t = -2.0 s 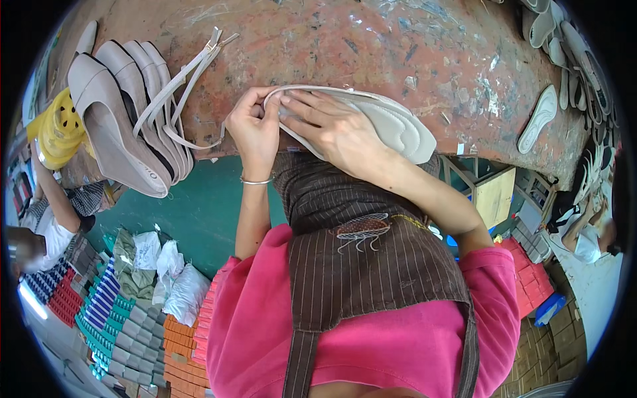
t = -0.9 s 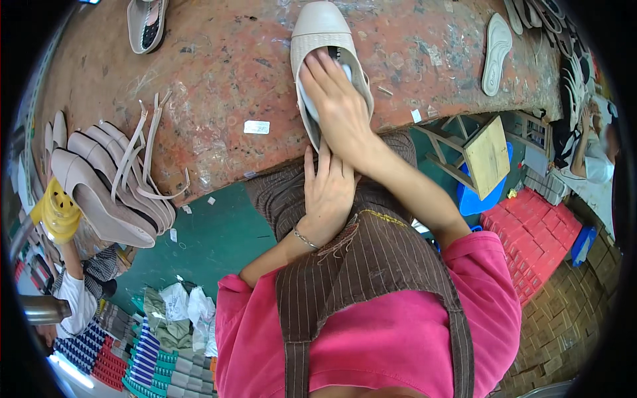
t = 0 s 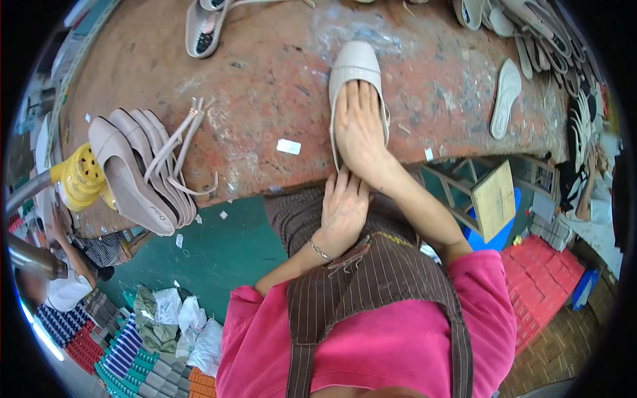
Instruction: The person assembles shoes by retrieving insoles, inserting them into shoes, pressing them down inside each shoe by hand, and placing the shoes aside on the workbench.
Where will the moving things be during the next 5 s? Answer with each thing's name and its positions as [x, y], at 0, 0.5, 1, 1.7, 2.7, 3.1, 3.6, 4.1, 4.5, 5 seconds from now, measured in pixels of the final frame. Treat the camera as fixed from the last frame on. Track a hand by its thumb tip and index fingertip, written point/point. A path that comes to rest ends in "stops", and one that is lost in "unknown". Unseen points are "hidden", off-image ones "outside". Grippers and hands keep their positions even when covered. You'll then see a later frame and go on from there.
beige strap shoe: [357, 102] [307, 88] [200, 123] stops
pale padded insole: [320, 110] [305, 102] [264, 113] [206, 133] stops
beige strap shoe: hidden outside outside [351, 100] [330, 125] [327, 129] [331, 129] [347, 94] stops
pale padded insole: [506, 98] [510, 82] [497, 106] [498, 111] [343, 133] [333, 133] [334, 131] [351, 122] hidden hidden
left hand: [367, 196]/[364, 171] [328, 148]/[321, 146] [338, 5]/outside [342, 161]/[360, 146] [278, 165]/[259, 148] [276, 146]/[261, 139] [262, 139]/[262, 145] [366, 181]/[358, 163] [371, 181]/[362, 150] [369, 177]/[364, 151]
right hand: [344, 102]/[348, 80] [495, 88]/[507, 83] [488, 108]/[510, 100] [504, 116]/[498, 101] [326, 151]/[313, 141] [309, 150]/[298, 139] [325, 154]/[303, 143] [361, 129]/[361, 104] [340, 109]/[340, 75] [336, 118]/[337, 85]

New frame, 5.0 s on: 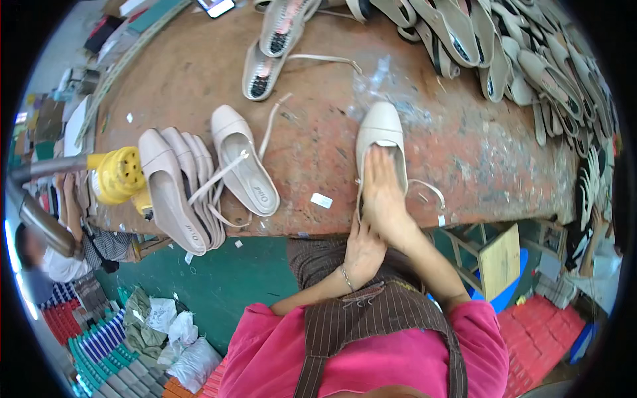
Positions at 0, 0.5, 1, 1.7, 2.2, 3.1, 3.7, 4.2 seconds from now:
beige strap shoe: [381, 162] [377, 155] [220, 155] [227, 161] stops
beige strap shoe: [446, 27] [446, 27] [446, 27] [446, 27] [440, 30] [353, 194] [353, 196] [368, 176]
pale padded insole: hidden [529, 94] [511, 87] [488, 179] [502, 168] [355, 200] [352, 199] [368, 179]
left hand: [386, 236]/[385, 212] [386, 224]/[377, 196] [254, 180]/[242, 173] [299, 137]/[278, 114] [418, 60]/[417, 38] [306, 209]/[292, 196] [297, 199]/[296, 198] [350, 223]/[341, 229]
right hand: [365, 180]/[371, 151] [362, 180]/[360, 171] [518, 94]/[517, 95] [484, 185]/[496, 177] [496, 177]/[496, 165] [337, 212]/[324, 205] [331, 222]/[314, 212] [383, 138]/[383, 125]

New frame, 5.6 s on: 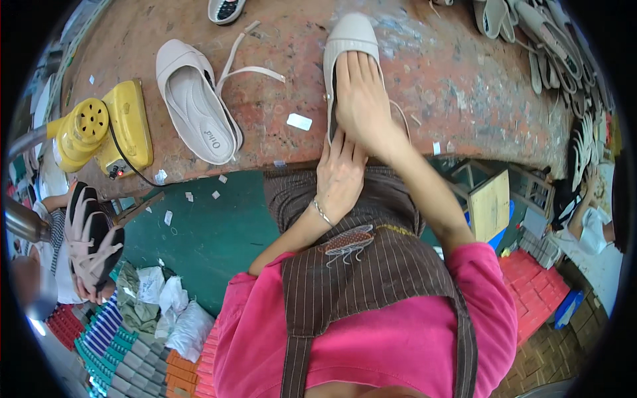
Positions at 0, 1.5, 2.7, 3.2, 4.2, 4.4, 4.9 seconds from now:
beige strap shoe: [354, 82] [185, 79] [136, 123] stops
pale padded insole: hidden hidden outside outside outside [486, 75] [501, 99]
left hand: [360, 158]/[359, 134] [236, 104]/[215, 113] [284, 128]/[258, 110] [285, 128]/[262, 110] [289, 124]/[269, 107] [291, 118]/[272, 103] [287, 111]/[278, 98]
right hand: [342, 97]/[342, 63] [418, 107]/[413, 91] [494, 2]/[487, 10] outside [479, 12]/outside [485, 94]/[490, 79] [485, 112]/[506, 113]

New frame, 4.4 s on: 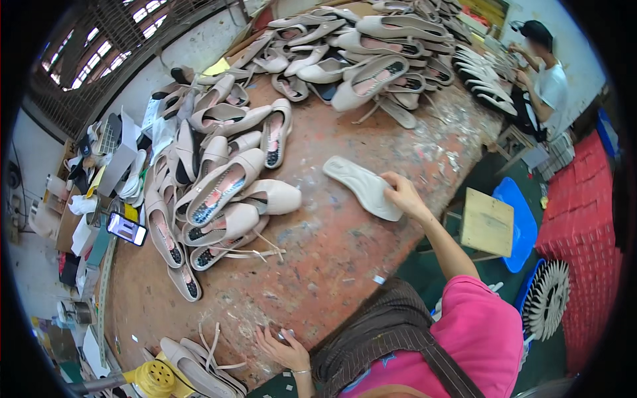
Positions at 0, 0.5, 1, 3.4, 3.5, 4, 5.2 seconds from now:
pale padded insole: [364, 187] [387, 190] [383, 185] [376, 187] stops
large heap of beige shoes: hidden hidden hidden [310, 66] [310, 67] [250, 106] [274, 119]
beige strap shoe: hidden hidden hidden [361, 16] [361, 16] [361, 16] [376, 40]
bunch of beige strap shoes: hidden hidden hidden hidden hidden [275, 38] [273, 52]
left hand: [283, 330]/[266, 327] [276, 328]/[266, 324] [280, 333]/[269, 329] [249, 74]/[261, 72] [250, 74]/[261, 73] [239, 96]/[248, 98] [279, 68]/[278, 51]
right hand: [381, 194]/[375, 175] [394, 205]/[406, 185] [397, 213]/[407, 191] [341, 21]/[335, 33] [338, 22]/[333, 35] [257, 69]/[260, 89] [383, 36]/[385, 37]

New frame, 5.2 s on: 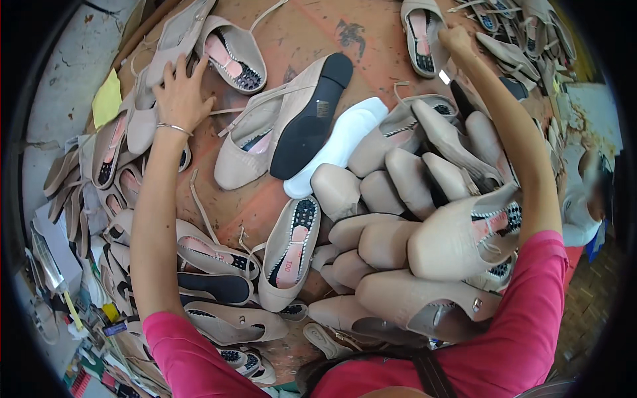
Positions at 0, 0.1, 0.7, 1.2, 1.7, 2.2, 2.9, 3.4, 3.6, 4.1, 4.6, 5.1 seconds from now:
pale padded insole: [323, 340] [323, 340] [323, 340] [323, 340] [323, 340] [323, 340] [323, 340] [328, 337] [328, 334] [258, 370] outside [315, 389]
beige strap shoe: [424, 35] [410, 22] [323, 3] [323, 3] [311, 66] [161, 332] hidden hidden hidden hidden hidden hidden
bunch of beige strap shoes: [194, 55] [195, 56] [221, 77] [244, 95] [240, 103] [144, 319] [190, 347] [190, 346] [190, 346] hidden hidden hidden
pair of beige shoes: hidden hidden outside outside [227, 37] [100, 344] hidden hidden hidden hidden hidden hidden
beige strap shoe: hidden hidden hidden hidden hidden [259, 374] [259, 374] [259, 374] [259, 374] [273, 373] outside [274, 380]
left hand: [206, 98]/[204, 56] [196, 96]/[201, 54] [229, 147]/[219, 119] [258, 178]/[245, 147] [223, 164]/[220, 141] [128, 366]/[120, 360] [183, 372]/[170, 369] [249, 366]/[233, 367] [249, 367]/[231, 368] [246, 362]/[228, 363] [251, 375]/[234, 372] [259, 375]/[255, 373]
right hand: [439, 31]/[440, 29] [431, 16]/[429, 12] outside outside [287, 46]/[257, 37] [137, 281]/[103, 286] [197, 385]/[183, 390] [329, 339]/[341, 324] [330, 333]/[340, 317] [259, 372]/[256, 361] outside [313, 385]/[309, 373]

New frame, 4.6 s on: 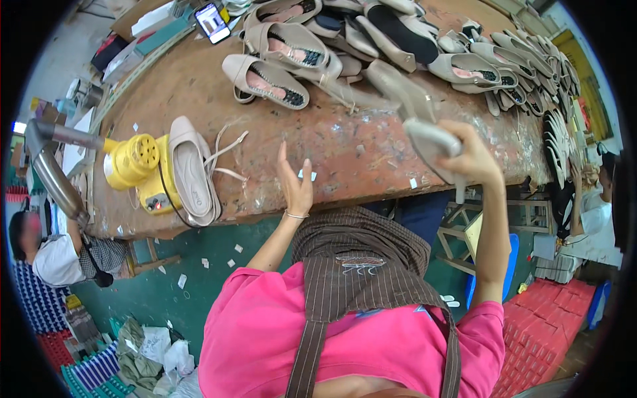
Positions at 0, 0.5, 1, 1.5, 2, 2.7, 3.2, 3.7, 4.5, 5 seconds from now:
pale padded insole: [435, 154] [436, 171] [369, 163] [359, 169] [356, 172] [358, 170] [362, 154] [354, 153] [338, 137] [325, 124]
beige strap shoe: [401, 92] [360, 161] [356, 166] [354, 167] [353, 170] [356, 169] [360, 143] [359, 145] [362, 146] [328, 122]
left hand: [308, 162]/[284, 144] [330, 157]/[331, 144] [308, 180]/[302, 171] [319, 180]/[305, 166] [321, 177]/[309, 168] [306, 172]/[305, 173] [367, 205]/[359, 190] [365, 203]/[362, 182] [371, 202]/[367, 181] [327, 174]/[320, 173]
right hand: [438, 158]/[430, 134] [440, 154]/[426, 156] [377, 180]/[367, 152] [345, 179]/[337, 169] [344, 183]/[335, 174] [355, 184]/[341, 174] [376, 157]/[372, 145] [361, 157]/[356, 136] [363, 142]/[367, 137] [418, 127]/[408, 113]

